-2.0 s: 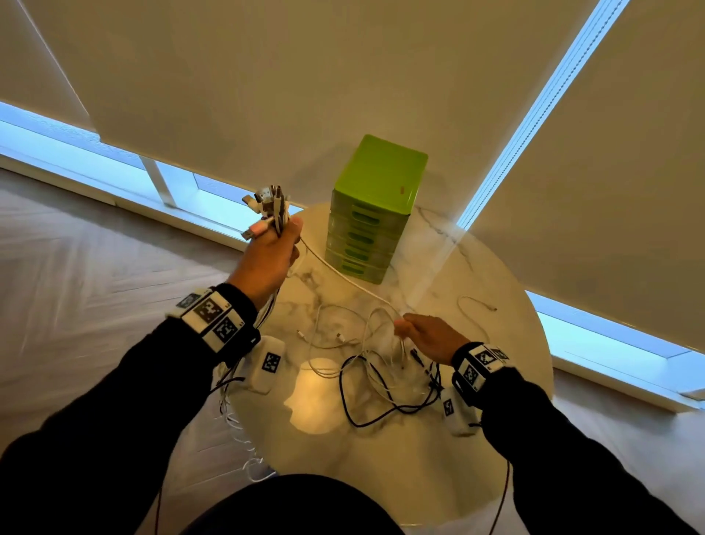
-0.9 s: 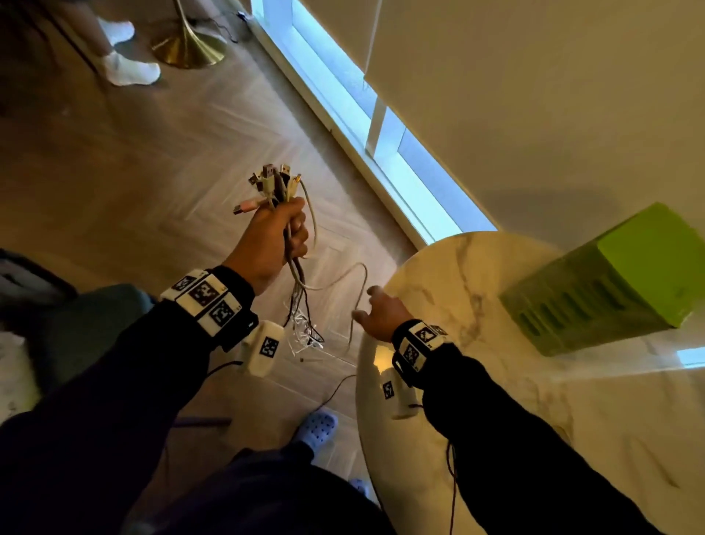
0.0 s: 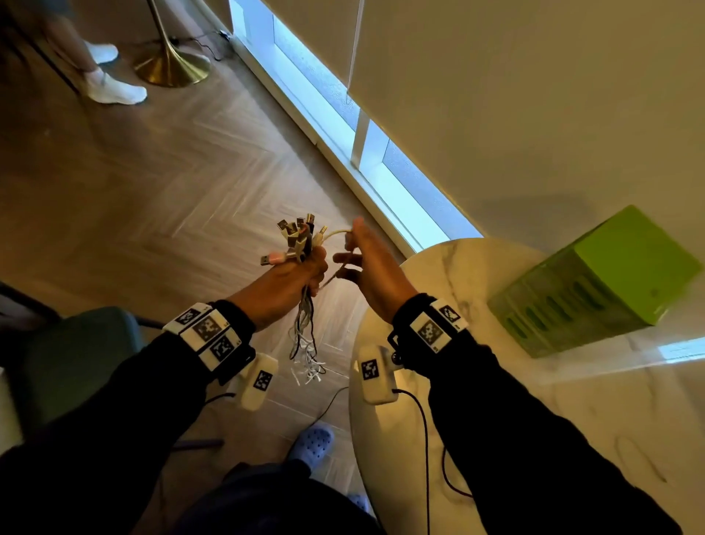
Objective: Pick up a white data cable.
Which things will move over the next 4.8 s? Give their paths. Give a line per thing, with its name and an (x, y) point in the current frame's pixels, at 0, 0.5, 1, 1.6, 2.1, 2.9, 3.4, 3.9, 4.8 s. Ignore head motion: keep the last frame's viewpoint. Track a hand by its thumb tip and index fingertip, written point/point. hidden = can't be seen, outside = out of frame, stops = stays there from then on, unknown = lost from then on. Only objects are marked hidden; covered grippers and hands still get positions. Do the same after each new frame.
bundle of data cables: (303, 252) (299, 222) (347, 220) (431, 223) (454, 297) (557, 370) (571, 387) (550, 373) (511, 338)
white data cable: (347, 248) (323, 303) hidden hidden hidden hidden hidden hidden hidden
white data cable: hidden hidden hidden hidden hidden (536, 454) (539, 467) (506, 435) (561, 382)
left hand: (323, 240)/(323, 277) (319, 202)/(317, 240) (360, 264)/(369, 245) (357, 349)/(356, 324) (483, 297)/(497, 328) (570, 387)/(557, 388) (579, 401)/(568, 403) (557, 384)/(550, 392) (529, 359)/(525, 358)
right hand: (356, 216)/(338, 238) (336, 325)/(345, 279) (337, 245)/(330, 253) (423, 232)/(428, 252) (443, 332)/(459, 339) (532, 454)/(550, 448) (554, 501)/(572, 494) (533, 430)/(544, 427) (561, 385)/(566, 381)

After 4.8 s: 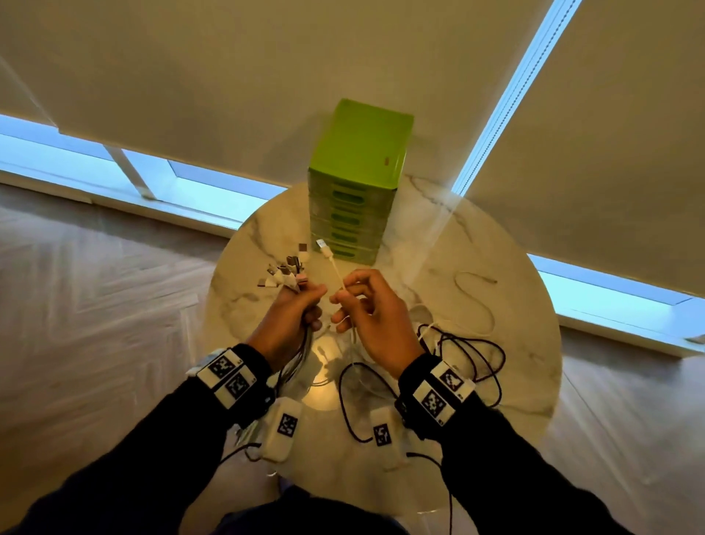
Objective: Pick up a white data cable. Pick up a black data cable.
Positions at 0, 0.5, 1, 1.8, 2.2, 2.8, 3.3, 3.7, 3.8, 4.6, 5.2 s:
bundle of data cables: (292, 281) (272, 282) (187, 207) (234, 225) (190, 200) (295, 249) (181, 211) (182, 239) (165, 250) outside outside
white data cable: (344, 289) (302, 325) (312, 339) (320, 309) (342, 300) (327, 289) (345, 288) (236, 285) (223, 293) (89, 441) (102, 318)
left hand: (321, 286)/(311, 290) (292, 280)/(298, 299) (214, 199)/(218, 230) (256, 219)/(268, 236) (211, 196)/(220, 211) (310, 250)/(319, 263) (213, 212)/(216, 224) (214, 234)/(228, 250) (196, 243)/(211, 249) outside outside
right hand: (344, 292)/(347, 285) (305, 329)/(307, 333) (347, 358)/(355, 381) (332, 330)/(345, 355) (379, 317)/(387, 341) (324, 287)/(324, 302) (384, 310)/(390, 327) (250, 306)/(249, 254) (216, 301)/(211, 282) (174, 393)/(162, 326) (119, 316)/(123, 330)

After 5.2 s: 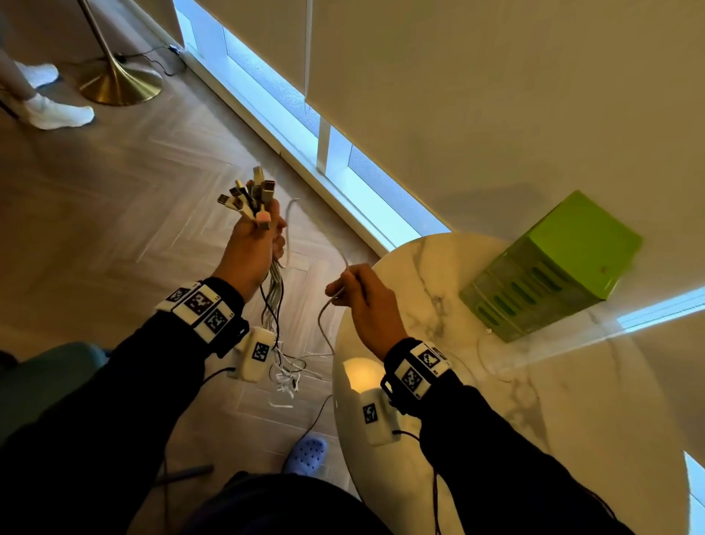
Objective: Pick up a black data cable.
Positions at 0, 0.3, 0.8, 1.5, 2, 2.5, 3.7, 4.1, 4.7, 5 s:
bundle of data cables: (260, 215) (270, 216) (333, 236) (380, 239) (436, 219) (422, 241) (433, 239) (508, 284) (518, 286) (507, 311)
white data cable: (485, 401) (485, 401) (485, 401) (485, 401) (485, 401) (485, 401) (485, 401) (485, 401) (485, 401) (505, 418)
left hand: (273, 201)/(281, 225) (288, 202)/(286, 225) (359, 234)/(355, 251) (362, 338)/(370, 325) (335, 314)/(321, 313) (386, 256)/(415, 268) (468, 233)/(468, 253) (541, 280)/(543, 298) (528, 292)/(518, 309) (516, 318)/(508, 335)
right hand: (349, 275)/(341, 286) (334, 349)/(355, 325) (332, 252)/(317, 246) (367, 236)/(383, 255) (419, 210)/(436, 228) (414, 255)/(435, 265) (377, 288)/(380, 274) (476, 326)/(485, 336) (481, 449)/(484, 457) (521, 414)/(512, 427)

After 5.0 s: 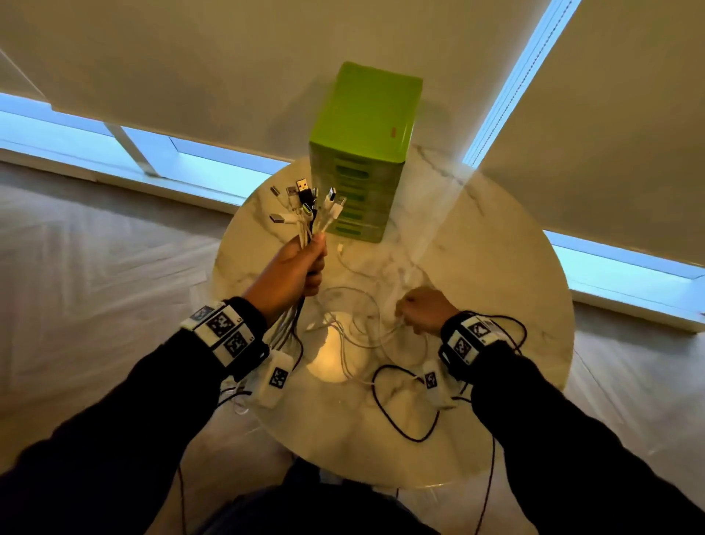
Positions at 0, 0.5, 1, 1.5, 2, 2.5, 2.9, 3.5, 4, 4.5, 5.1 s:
bundle of data cables: (306, 234) (289, 247) (304, 253) (320, 273) (302, 263) (289, 260) (309, 267) (293, 254) (221, 199) (280, 219) (217, 174)
white data cable: (369, 325) (347, 306) (335, 306) (349, 291) (336, 284) (330, 300) (340, 322) (319, 309) (334, 303) (312, 265) (324, 281)
left hand: (320, 234)/(319, 256) (303, 248)/(304, 268) (323, 252)/(332, 269) (343, 291)/(347, 301) (333, 265)/(330, 275) (316, 257)/(312, 270) (328, 265)/(333, 272) (300, 250)/(316, 283) (236, 194)/(245, 227) (292, 214)/(308, 243) (236, 167)/(246, 200)
right hand: (399, 303)/(400, 318) (350, 271)/(346, 278) (337, 307)/(335, 297) (347, 272)/(336, 278) (341, 259)/(331, 262) (334, 296)/(336, 309) (341, 281)/(334, 298) (317, 304)/(316, 351) (355, 296)/(373, 325) (302, 264)/(293, 265) (350, 299)/(359, 318)

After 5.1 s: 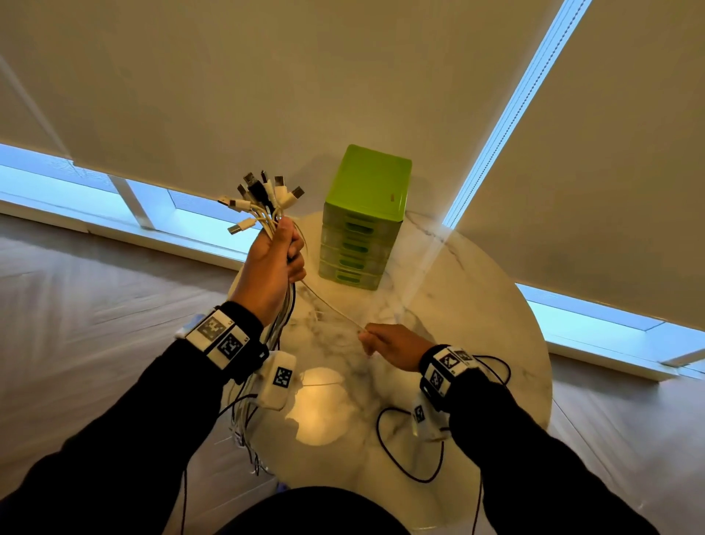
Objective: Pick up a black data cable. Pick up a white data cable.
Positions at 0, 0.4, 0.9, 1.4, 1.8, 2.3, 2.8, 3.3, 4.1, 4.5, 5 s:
bundle of data cables: (271, 223) (282, 224) (363, 255) (380, 267) (418, 299) (446, 298) (633, 394) (671, 416) (647, 395) (609, 373) (665, 438)
white data cable: (342, 315) (376, 275) (405, 299) (467, 280) (412, 369) (481, 352) (683, 469) outside (681, 450) (673, 500) hidden
left hand: (284, 218)/(292, 243) (300, 222)/(299, 244) (379, 258)/(375, 279) (396, 269)/(395, 288) (447, 315)/(437, 331) (462, 299)/(462, 326) (657, 413)/(649, 434) outside/(695, 444) (673, 389)/(677, 419) (631, 355)/(629, 381) outside/(685, 461)
right hand: (360, 334)/(368, 352) (398, 298)/(390, 312) (410, 312)/(409, 324) (457, 311)/(447, 320) (422, 333)/(414, 346) (490, 375)/(477, 379) (611, 486)/(647, 435) outside outside/(692, 400) (669, 471)/(661, 464) (643, 448)/(622, 426)

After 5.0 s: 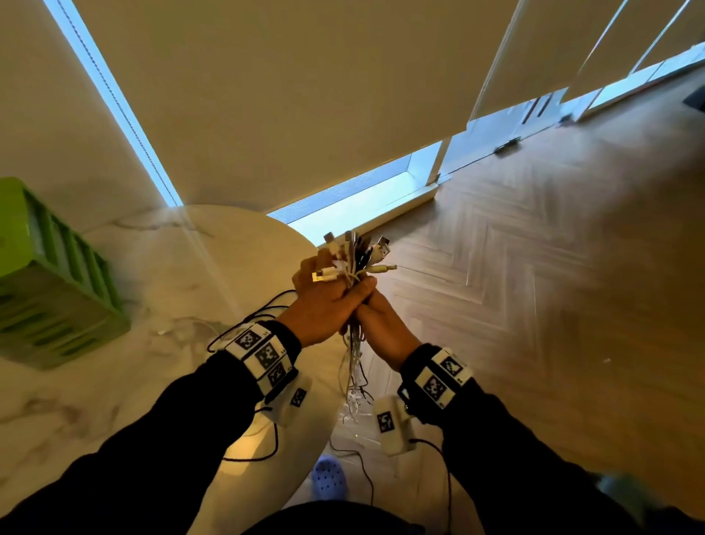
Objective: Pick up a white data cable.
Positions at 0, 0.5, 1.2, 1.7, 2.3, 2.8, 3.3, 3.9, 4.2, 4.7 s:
bundle of data cables: (354, 281) (374, 289) (501, 241) (445, 273) (418, 287) (475, 270) (420, 298) (334, 310) (252, 300) (34, 407)
left hand: (375, 276)/(374, 285) (409, 308)/(398, 290) (435, 314)/(421, 306) (430, 307)/(435, 296) (430, 266)/(447, 268) (398, 317)/(383, 321) (411, 283)/(428, 293) (345, 276)/(353, 296) (261, 293)/(247, 299) (31, 354)/(4, 384)
right hand: (349, 299)/(333, 295) (360, 309)/(343, 312) (475, 242)/(493, 267) (438, 288)/(460, 285) (396, 294)/(402, 313) (463, 233)/(479, 273) (399, 292)/(417, 312) (330, 374)/(347, 376) (267, 345)/(288, 353) (106, 457)/(127, 446)

